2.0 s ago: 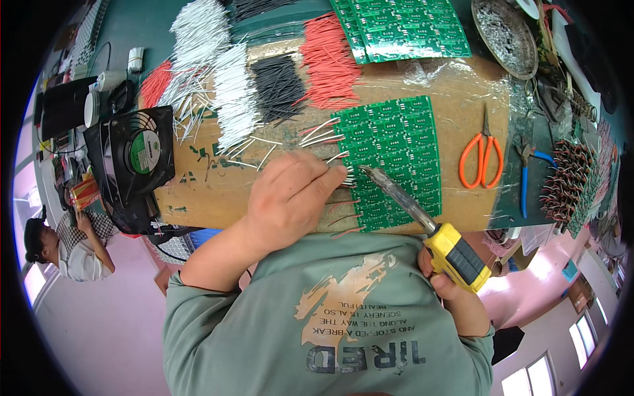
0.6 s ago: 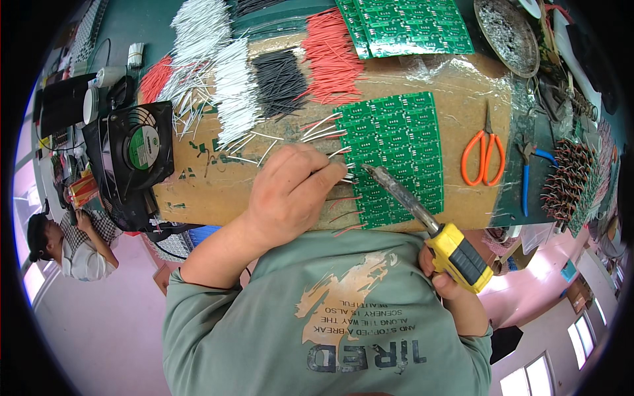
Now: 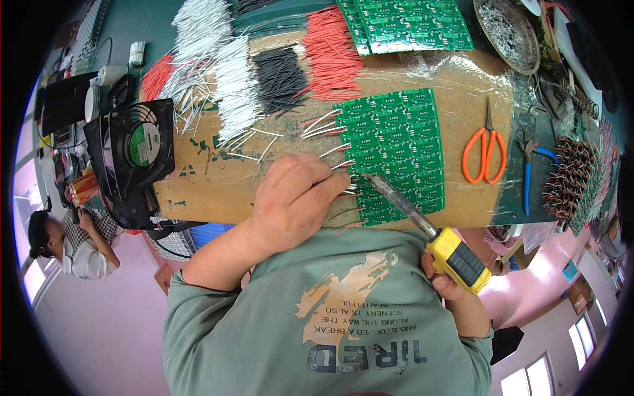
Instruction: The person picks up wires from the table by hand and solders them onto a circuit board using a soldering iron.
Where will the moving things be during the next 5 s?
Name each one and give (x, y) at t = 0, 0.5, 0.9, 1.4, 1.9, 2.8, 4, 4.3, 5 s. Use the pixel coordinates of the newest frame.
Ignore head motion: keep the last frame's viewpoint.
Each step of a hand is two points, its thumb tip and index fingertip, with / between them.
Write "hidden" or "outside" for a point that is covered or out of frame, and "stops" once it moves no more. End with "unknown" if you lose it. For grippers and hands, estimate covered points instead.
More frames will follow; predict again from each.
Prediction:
yellow soldering gun: (448, 249) (444, 246) (453, 249) (453, 256) (444, 256) (444, 256) (448, 263) (448, 262) (439, 260)
bunch of white wires: (351, 187) (352, 187) (353, 187) (352, 198) (355, 199) (356, 198) (361, 214) (360, 208) (359, 202)
left hand: (328, 194)/(345, 176) (330, 192)/(347, 178) (331, 191)/(347, 177) (328, 200)/(345, 184) (330, 204)/(351, 193) (331, 202)/(352, 191) (342, 221)/(355, 217) (338, 214)/(353, 208) (336, 211)/(355, 203)
right hand: (422, 281)/(432, 274) (422, 280)/(431, 275) (430, 282)/(435, 276) (428, 288)/(435, 280) (423, 288)/(433, 282) (422, 287)/(430, 282) (426, 294)/(433, 288) (423, 293)/(431, 287) (422, 291)/(426, 275)

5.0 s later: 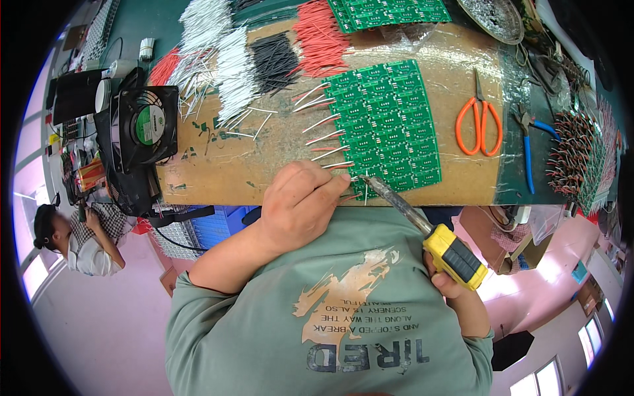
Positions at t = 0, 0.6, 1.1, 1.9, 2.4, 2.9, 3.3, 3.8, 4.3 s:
yellow soldering gun: (443, 245) (442, 244) (450, 245) (452, 250) (444, 254) (444, 255) (464, 249) (477, 238) (497, 224)
bunch of white wires: (354, 178) (353, 179) (353, 179) (356, 193) (356, 192) (356, 192) (356, 192) (357, 194) (352, 195)
left hand: (332, 189)/(349, 176) (333, 187)/(348, 177) (333, 186)/(347, 177) (336, 194)/(347, 190) (340, 195)/(348, 191) (341, 195)/(349, 192) (340, 195)/(348, 192) (341, 200)/(350, 191) (361, 208)/(371, 190)
right hand: (425, 278)/(429, 263) (423, 277)/(429, 263) (427, 279)/(434, 271) (430, 283)/(437, 276) (425, 290)/(426, 262) (426, 289)/(430, 266) (443, 282)/(440, 268) (456, 286)/(450, 228) (475, 268)/(469, 209)

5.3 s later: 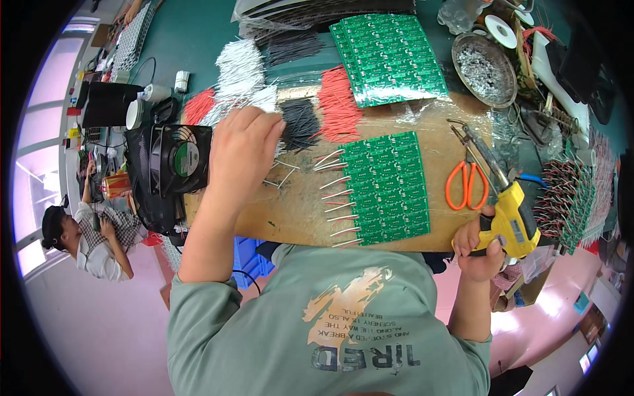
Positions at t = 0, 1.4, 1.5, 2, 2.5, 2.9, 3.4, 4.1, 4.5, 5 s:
yellow soldering gun: (510, 203) (509, 201) (509, 201) (507, 198) (507, 197) (505, 200) (469, 212) (478, 205) (460, 217) (462, 214)
bunch of red wires: hidden hidden hidden hidden (349, 136) (360, 141) (367, 161) (352, 139) (367, 152) (361, 135)
left hand: (280, 125)/(277, 121) (331, 127)/(330, 121) (330, 127)/(331, 120) (335, 132)/(340, 125) (331, 137)/(337, 129) (340, 146)/(351, 137) (351, 162)/(357, 152) (338, 132)/(342, 131) (347, 155)/(357, 143) (346, 137)/(352, 126)
right hand: (498, 245)/(483, 204) (497, 242)/(481, 201) (498, 243)/(481, 200) (495, 241)/(479, 200) (495, 242)/(479, 200) (491, 247)/(475, 203) (452, 263)/(436, 216) (466, 254)/(446, 209) (445, 264)/(434, 218) (446, 260)/(434, 217)

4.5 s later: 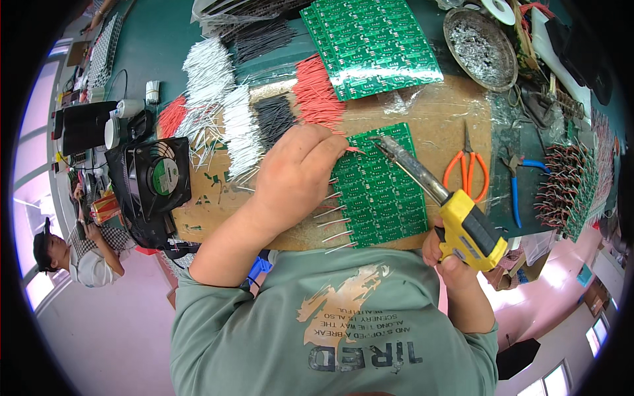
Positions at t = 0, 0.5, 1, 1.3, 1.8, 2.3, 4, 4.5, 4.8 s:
yellow soldering gun: (460, 213) (462, 209) (450, 220) (448, 215) (448, 213) (447, 211) (447, 246) (446, 240) (444, 238)
bunch of red wires: (354, 149) (346, 131) (356, 155) (356, 153) (356, 152) hidden (359, 174) stops
left hand: (332, 154)/(342, 141) (329, 134)/(335, 123) (331, 165)/(347, 147) stops
right hand: (445, 266)/(432, 213) (446, 261)/(432, 212) (429, 265)/(429, 251) (428, 260)/(425, 249) (428, 260)/(424, 228) (429, 257)/(425, 231) (421, 285)/(422, 274) (418, 276)/(423, 271) (418, 274)/(422, 270)

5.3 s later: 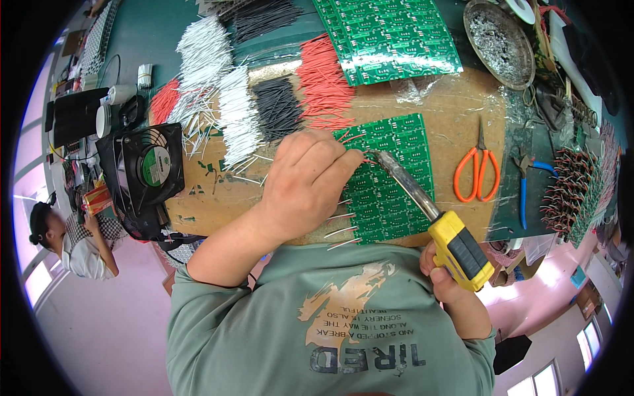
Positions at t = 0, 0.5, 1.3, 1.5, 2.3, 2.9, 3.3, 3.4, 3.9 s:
yellow soldering gun: (449, 234) (460, 236) (456, 250) (452, 250) (450, 246) (460, 249) (454, 248) (454, 248) (455, 261)
bunch of red wires: (369, 160) (367, 160) (371, 173) (373, 177) (372, 174) (374, 174) (375, 173) (375, 173) (378, 189)
left hand: (338, 172)/(356, 154) (338, 172)/(356, 154) (342, 180)/(356, 166) (346, 190)/(361, 172) (343, 190)/(361, 171) (344, 189)/(363, 171) (345, 188)/(364, 170) (345, 188)/(363, 170) (345, 208)/(365, 187)
right hand: (420, 270)/(425, 267) (431, 285)/(430, 232) (429, 281)/(431, 270) (426, 280)/(428, 273) (423, 277)/(426, 273) (434, 284)/(433, 260) (429, 281)/(430, 270) (430, 281)/(430, 271) (430, 289)/(433, 278)

